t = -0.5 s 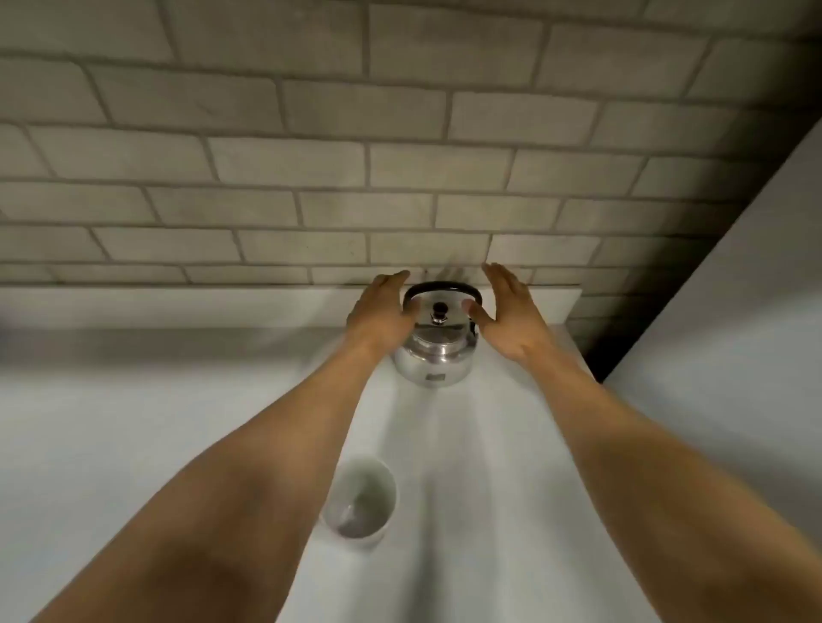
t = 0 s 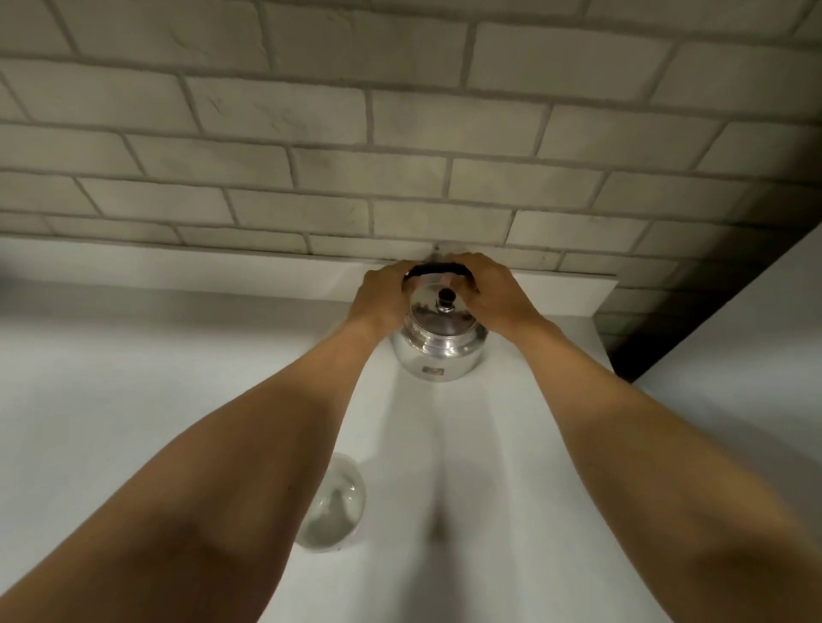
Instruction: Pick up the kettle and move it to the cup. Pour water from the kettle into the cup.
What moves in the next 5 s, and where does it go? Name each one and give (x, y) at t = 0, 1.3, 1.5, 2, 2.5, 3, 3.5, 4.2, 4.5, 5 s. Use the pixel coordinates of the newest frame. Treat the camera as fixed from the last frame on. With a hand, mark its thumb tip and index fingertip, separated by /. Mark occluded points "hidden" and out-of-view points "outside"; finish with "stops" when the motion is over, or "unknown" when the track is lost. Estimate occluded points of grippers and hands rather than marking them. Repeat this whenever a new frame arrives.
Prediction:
silver kettle with black handle: (441, 328) (516, 555) (502, 570) (490, 577) (476, 565) (471, 557) (472, 549) (468, 546) stops
left hand: (415, 276)/(420, 269) (507, 580)/(480, 500) (494, 588)/(464, 512) (477, 592)/(447, 517) (462, 575)/(431, 500) (458, 562)/(423, 491) (454, 559)/(421, 489) stops
right hand: (450, 279)/(444, 266) (475, 473)/(463, 434) (444, 493)/(432, 450) (383, 508)/(383, 468) (340, 504)/(347, 456) (312, 505)/(323, 468) (313, 493)/(322, 460) (297, 497)/(311, 459) (293, 500)/(308, 454) (313, 492)/(321, 460)

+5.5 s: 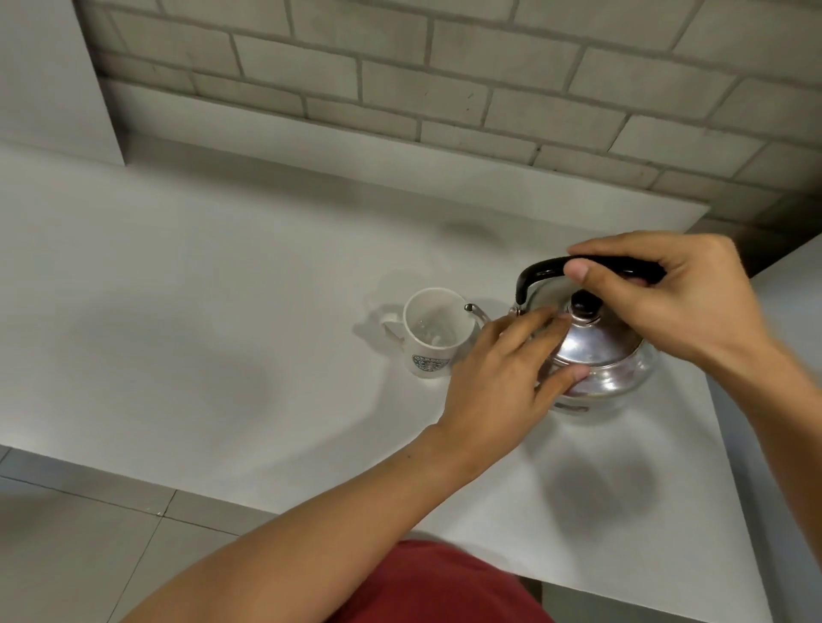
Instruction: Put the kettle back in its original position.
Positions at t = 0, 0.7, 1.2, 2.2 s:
silver kettle with black handle: (587, 342) (602, 341) (597, 241) (546, 222)
left hand: (579, 364)/(562, 316) (561, 275)/(571, 256) (556, 181)/(559, 186) (530, 184)/(520, 163)
right hand: (578, 259)/(572, 240) (644, 260)/(641, 250) (680, 188)/(667, 178) (601, 195)/(607, 177)

